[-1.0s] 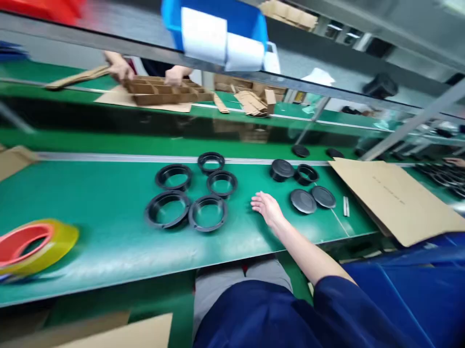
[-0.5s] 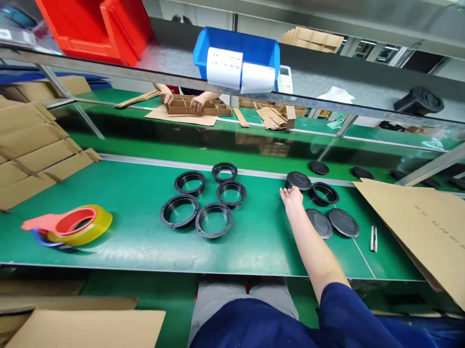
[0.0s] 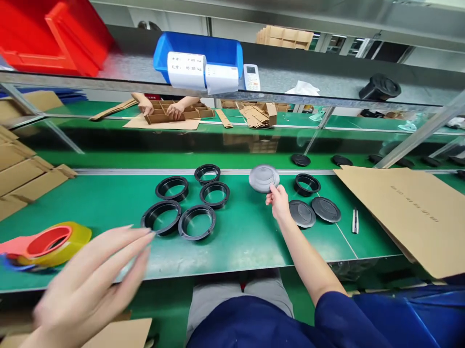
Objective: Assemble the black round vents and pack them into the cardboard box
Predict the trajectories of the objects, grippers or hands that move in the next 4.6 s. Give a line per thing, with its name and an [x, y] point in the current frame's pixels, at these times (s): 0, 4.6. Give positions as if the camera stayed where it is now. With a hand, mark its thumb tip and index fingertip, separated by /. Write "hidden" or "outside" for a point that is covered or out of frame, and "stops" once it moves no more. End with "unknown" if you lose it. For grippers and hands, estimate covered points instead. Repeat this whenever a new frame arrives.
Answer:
black round louvered vent: [300, 159] [279, 149]
left hand: [161, 249]/[162, 233] [247, 202]/[244, 185]
right hand: [270, 182]/[276, 191] [286, 145]/[290, 152]

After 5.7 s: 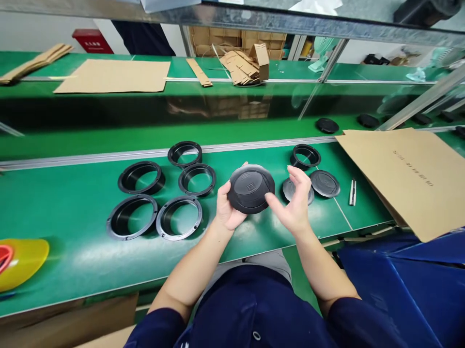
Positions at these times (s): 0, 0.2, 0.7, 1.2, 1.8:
black round louvered vent: [251, 189] [250, 188] [254, 196] [258, 197] [256, 200]
left hand: [233, 180]/[243, 165] [232, 180]/[243, 166] [238, 175]/[259, 175] [245, 177]/[264, 183] [248, 181]/[262, 184]
right hand: [261, 194]/[281, 173] [266, 187]/[290, 164] [266, 196]/[255, 186] [290, 180]/[265, 186] [249, 230]/[251, 189]

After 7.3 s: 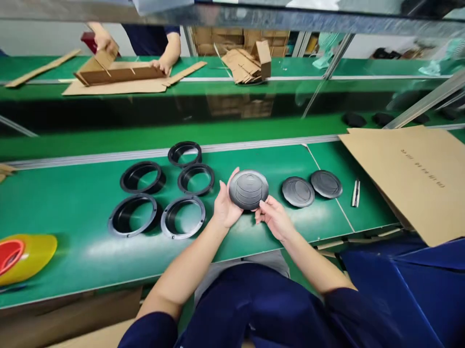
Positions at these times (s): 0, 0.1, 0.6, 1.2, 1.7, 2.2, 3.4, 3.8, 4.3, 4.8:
black round louvered vent: [248, 189] [252, 194] [248, 196] [250, 195] [250, 193] [248, 193] [250, 194] [248, 192] [246, 191] [236, 181]
left hand: [223, 177]/[238, 170] [229, 179]/[241, 172] [231, 185]/[244, 174] [234, 181]/[244, 173] [230, 180]/[244, 173] [229, 181]/[244, 174] [230, 181]/[245, 182] [228, 180]/[243, 181] [230, 181]/[244, 177] [225, 184]/[233, 176]
right hand: [262, 203]/[262, 208] [262, 207]/[258, 211] [270, 197]/[263, 192] [268, 189]/[250, 186] [273, 186]/[252, 186] [274, 187]/[252, 186] [277, 187]/[252, 185] [268, 194]/[250, 183] [254, 206]/[248, 187] [234, 191]/[237, 157]

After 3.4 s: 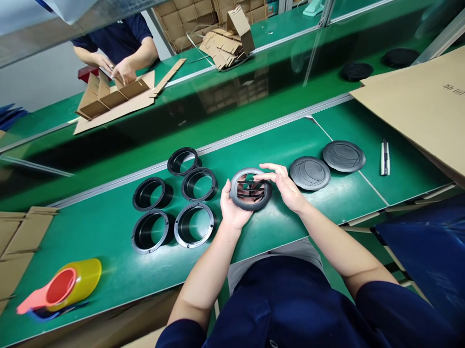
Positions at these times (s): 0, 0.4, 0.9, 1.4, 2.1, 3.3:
black round louvered vent: [251, 189] [249, 188] [248, 186] [237, 177] [179, 163] [255, 184]
black plastic ring collar: [183, 162] [183, 162] [183, 162] [183, 162] [183, 162] [262, 192]
left hand: [229, 179]/[246, 176] [228, 178]/[243, 175] [230, 178]/[243, 171] [224, 183]/[232, 172] [251, 192]/[253, 196] [252, 183]/[247, 181]
right hand: [278, 175]/[253, 178] [270, 186]/[250, 176] [259, 200]/[249, 181] [234, 190]/[228, 153] [177, 178]/[173, 149] [261, 173]/[261, 169]

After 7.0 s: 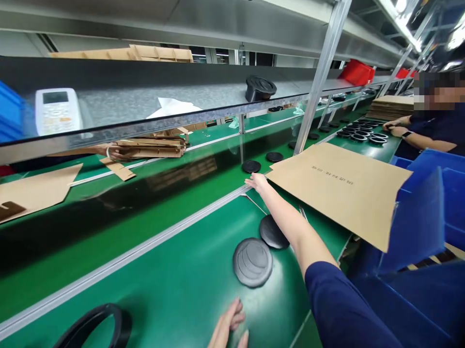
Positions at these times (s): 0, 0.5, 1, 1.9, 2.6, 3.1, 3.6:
black round louvered vent: [251, 166] [232, 168] outside outside outside outside outside
right hand: [249, 167]/[248, 170] [235, 170]/[235, 170] outside outside [205, 312]/[180, 319] outside outside/[76, 331]

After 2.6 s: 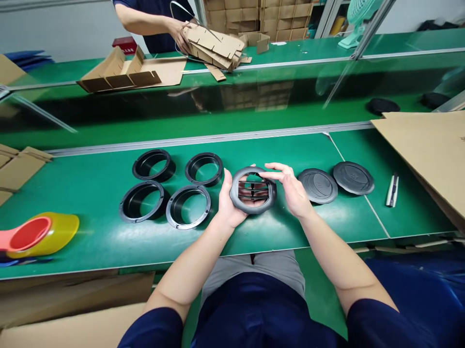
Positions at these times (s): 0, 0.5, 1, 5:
black round louvered vent: [253, 190] [251, 192] [204, 164] hidden
left hand: [227, 167]/[256, 166] [229, 169]/[253, 169] [259, 242]/[235, 218] unknown
right hand: [286, 177]/[260, 176] [249, 224]/[244, 183] [202, 186]/[198, 152] [253, 183]/[255, 185]

